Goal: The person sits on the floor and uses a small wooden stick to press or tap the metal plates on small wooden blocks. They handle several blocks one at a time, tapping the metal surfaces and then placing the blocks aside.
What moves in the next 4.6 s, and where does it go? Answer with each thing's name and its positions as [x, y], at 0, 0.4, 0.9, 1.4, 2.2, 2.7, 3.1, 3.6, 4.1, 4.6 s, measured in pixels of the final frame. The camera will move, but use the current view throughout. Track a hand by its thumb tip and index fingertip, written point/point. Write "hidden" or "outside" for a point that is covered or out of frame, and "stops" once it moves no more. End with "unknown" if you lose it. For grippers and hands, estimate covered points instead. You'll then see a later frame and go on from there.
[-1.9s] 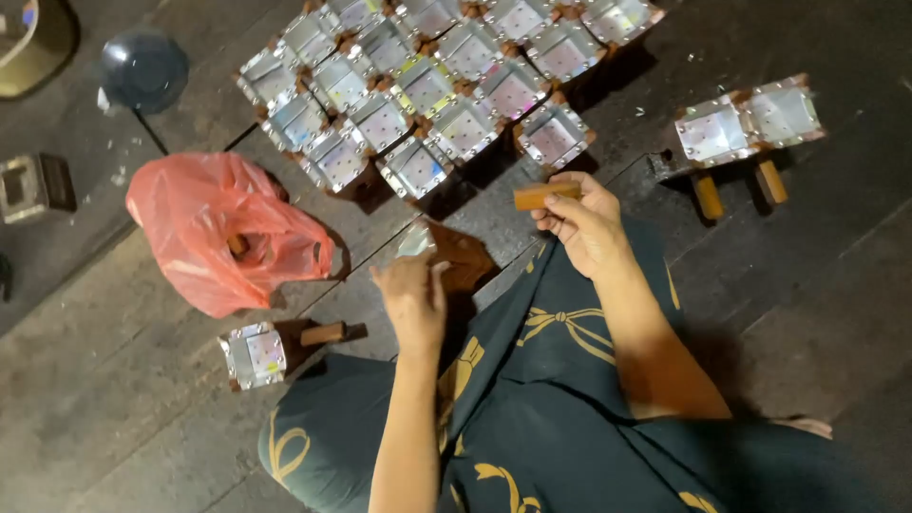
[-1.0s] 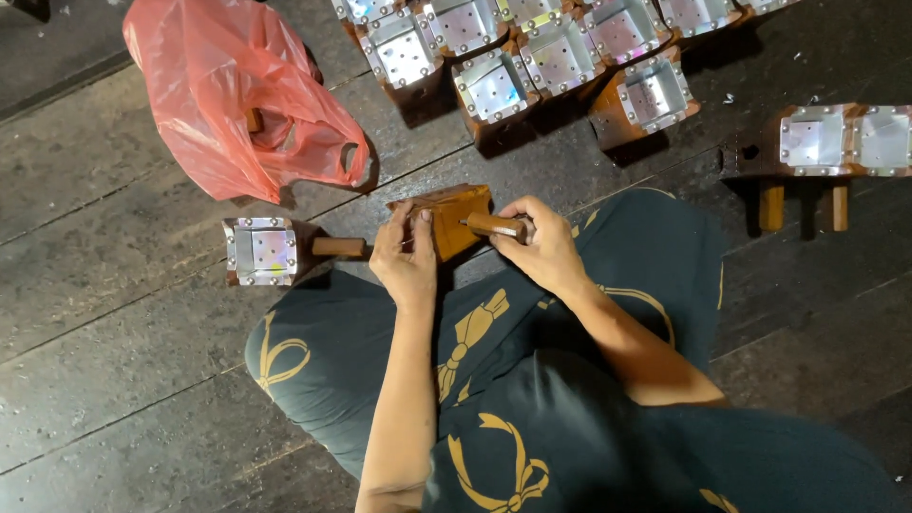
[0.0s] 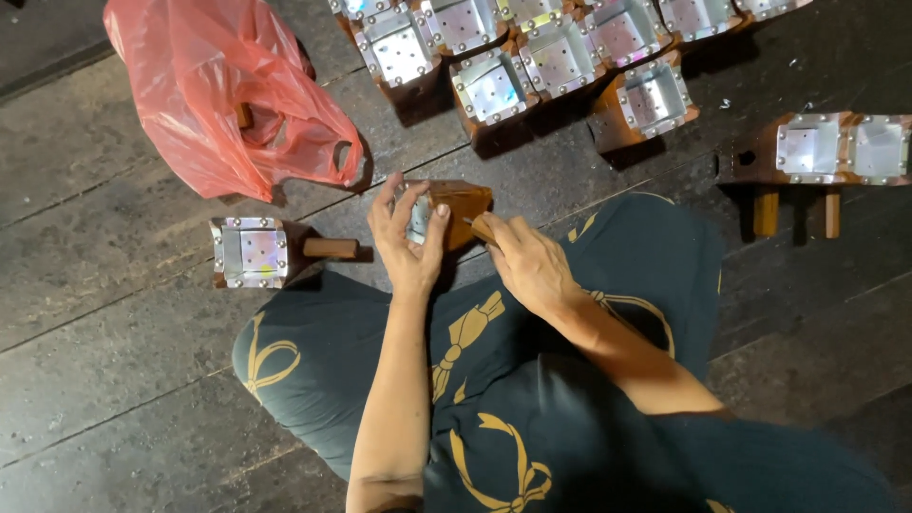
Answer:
small wooden stick handle: [492, 232] [467, 238] [476, 242] [479, 249] stops
left hand: [445, 205]/[425, 183] [405, 207]/[416, 185] [418, 210]/[430, 193] [433, 214]/[441, 197] [454, 218]/[458, 200] [450, 223]/[457, 204] [456, 219]/[459, 202] [449, 219]/[456, 202] [450, 219]/[455, 201] [457, 221]/[463, 203]
right hand: [490, 247]/[486, 218] [466, 250]/[465, 223] [459, 240]/[463, 238] [469, 244]/[466, 242] [482, 234]/[481, 242] [475, 235]/[470, 258] [477, 261]/[491, 239] [471, 253]/[484, 247] [471, 261]/[487, 233] [471, 241]/[480, 245]

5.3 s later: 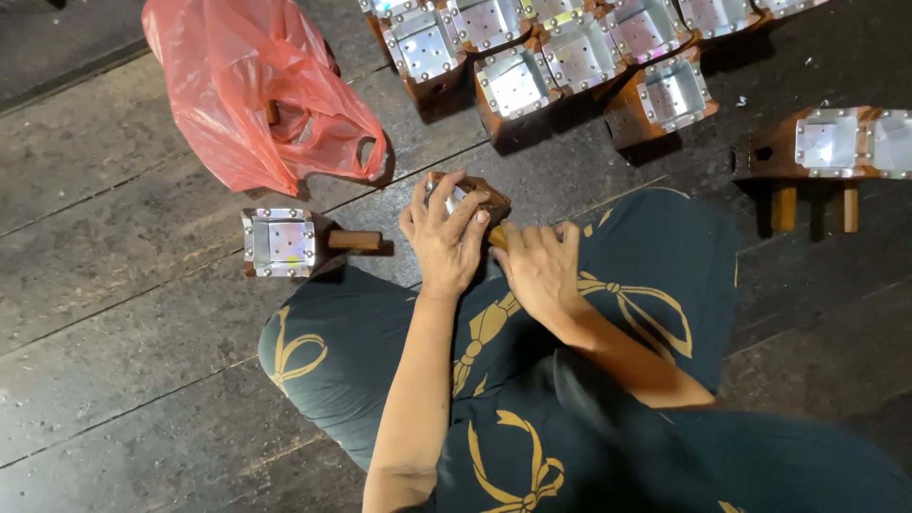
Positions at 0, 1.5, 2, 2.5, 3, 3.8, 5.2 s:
left hand: [486, 212]/[488, 196] [480, 211]/[484, 196] [479, 209]/[485, 195] [477, 206]/[481, 191] [482, 213]/[402, 160] [482, 214]/[424, 165] [476, 211]/[419, 166]
right hand: [495, 249]/[508, 229] [489, 228]/[496, 230] [505, 220]/[494, 242] [496, 226]/[493, 233] [487, 244]/[499, 219] [497, 227]/[497, 246] [497, 256]/[511, 228]

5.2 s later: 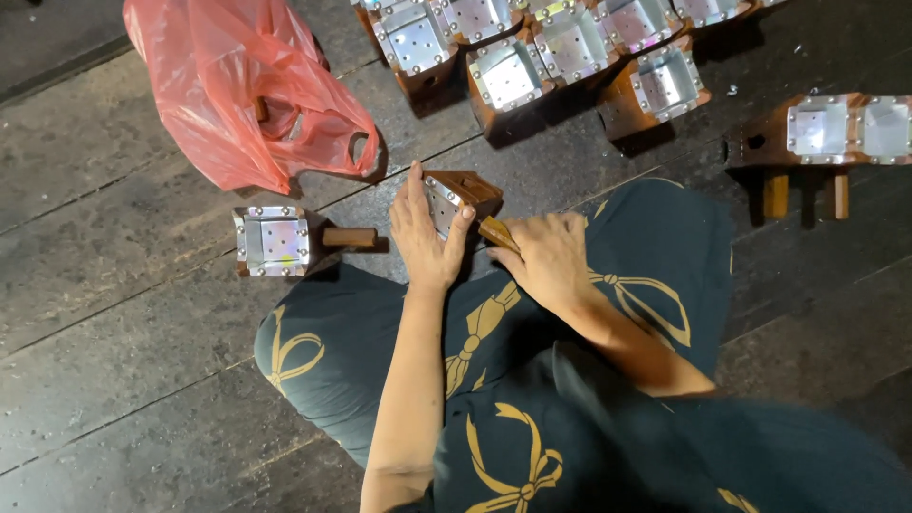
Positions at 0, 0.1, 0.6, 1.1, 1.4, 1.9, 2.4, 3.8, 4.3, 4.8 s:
left hand: [470, 209]/[411, 164] [471, 209]/[414, 164] [477, 211]/[419, 164] [483, 206]/[422, 161] [490, 214]/[432, 161] [483, 207]/[424, 158] [474, 206]/[415, 160] [455, 199]/[418, 159] stops
right hand: [492, 254]/[505, 225] [493, 249]/[509, 228] [489, 249]/[504, 230] [487, 239]/[502, 217] [493, 229]/[500, 256] [490, 237]/[503, 222] [484, 239]/[501, 229] [495, 220]/[493, 238] [499, 223]/[493, 242] [486, 239]/[491, 236]

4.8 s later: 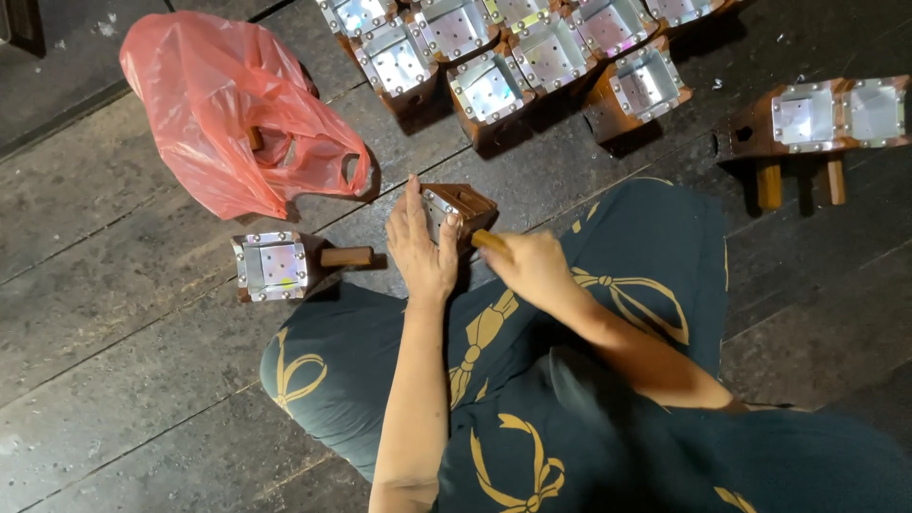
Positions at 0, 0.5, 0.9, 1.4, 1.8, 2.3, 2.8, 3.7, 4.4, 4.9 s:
left hand: [451, 214]/[409, 178] [460, 217]/[417, 179] [446, 212]/[404, 177] [457, 215]/[414, 178] [454, 214]/[411, 178] [455, 213]/[411, 176] [453, 212]/[410, 178] [466, 212]/[422, 175] [474, 213]/[432, 175] [449, 207]/[411, 171]
right hand: [479, 251]/[486, 247] [488, 245]/[489, 237] [481, 262]/[491, 228] [494, 237]/[492, 239] [489, 235]/[494, 254] [491, 226]/[488, 245] [494, 262]/[505, 232] [495, 232]/[490, 244] [487, 252]/[505, 245] [476, 230]/[483, 223]

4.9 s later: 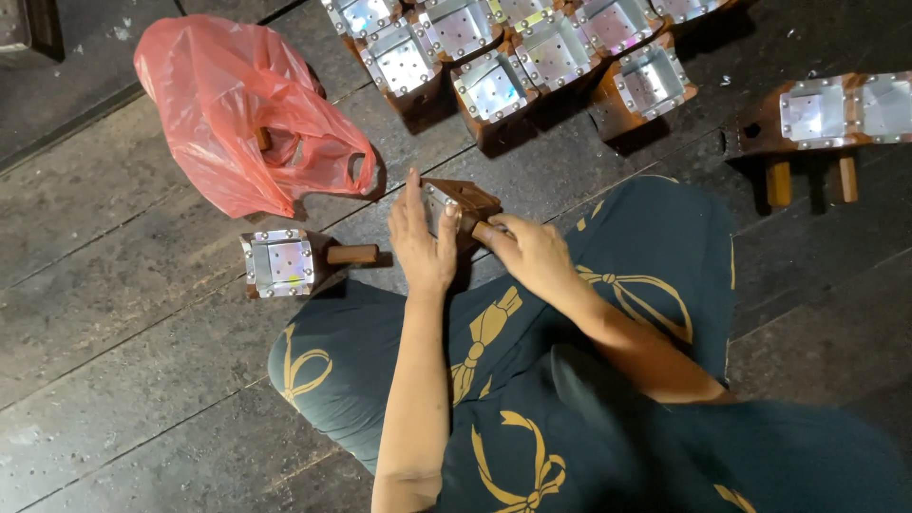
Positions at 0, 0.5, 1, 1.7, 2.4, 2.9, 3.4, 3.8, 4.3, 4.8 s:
wooden block with metal top plate: [456, 212] [457, 211] [465, 210] [479, 214] [453, 218] [457, 222] [513, 253] [479, 220] [507, 252] [499, 261]
small wooden stick handle: [493, 238] [497, 243] [500, 240] [522, 226] [504, 241] [507, 248] [521, 289] [522, 216] [509, 234] [510, 259]
left hand: [452, 206]/[414, 170] [456, 205]/[417, 169] [474, 203]/[433, 167] [507, 215]/[455, 161] [488, 233]/[406, 190] [480, 239]/[412, 194] [498, 252]/[489, 199] [472, 204]/[422, 181] [464, 203]/[465, 203] [470, 230]/[470, 216]
right hand: [478, 229]/[486, 222] [485, 230]/[484, 247] [496, 229]/[496, 248] [510, 233]/[523, 239] [494, 254]/[516, 237] [487, 266]/[511, 259] [468, 315]/[468, 328] [515, 184]/[500, 214] [524, 236]/[462, 218] [450, 268]/[441, 270]

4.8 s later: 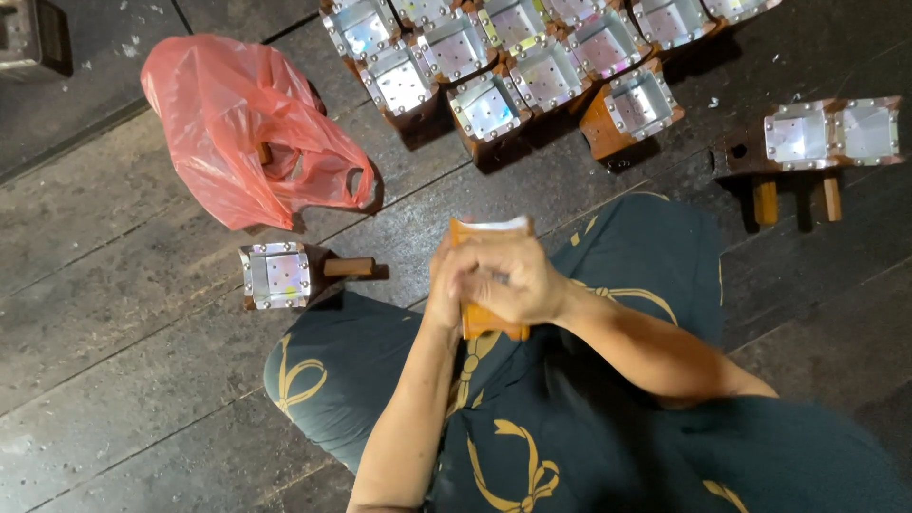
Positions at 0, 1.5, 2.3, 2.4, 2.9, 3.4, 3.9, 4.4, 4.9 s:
wooden block with metal top plate: [493, 276] [464, 227] [471, 238] [480, 252] [481, 248] [475, 234] [480, 246] [464, 215] [451, 187]
small wooden stick handle: [500, 278] [485, 215] [497, 226] [487, 236] [487, 237] [488, 214] [481, 240] [494, 203] [504, 191]
left hand: [465, 246]/[466, 232] [444, 193]/[411, 200] [449, 215]/[425, 207] [452, 213]/[441, 201] [459, 223]/[435, 200] [442, 200]/[433, 190] [458, 205]/[462, 194] [440, 173]/[426, 167] [442, 161]/[399, 162]
right hand: [442, 286]/[434, 287] [525, 152]/[471, 169] [455, 211]/[450, 211] [454, 241]/[438, 221] [428, 234]/[421, 230] [445, 199]/[437, 199] [427, 233]/[432, 249] [455, 175]/[454, 202] [535, 132]/[508, 162]

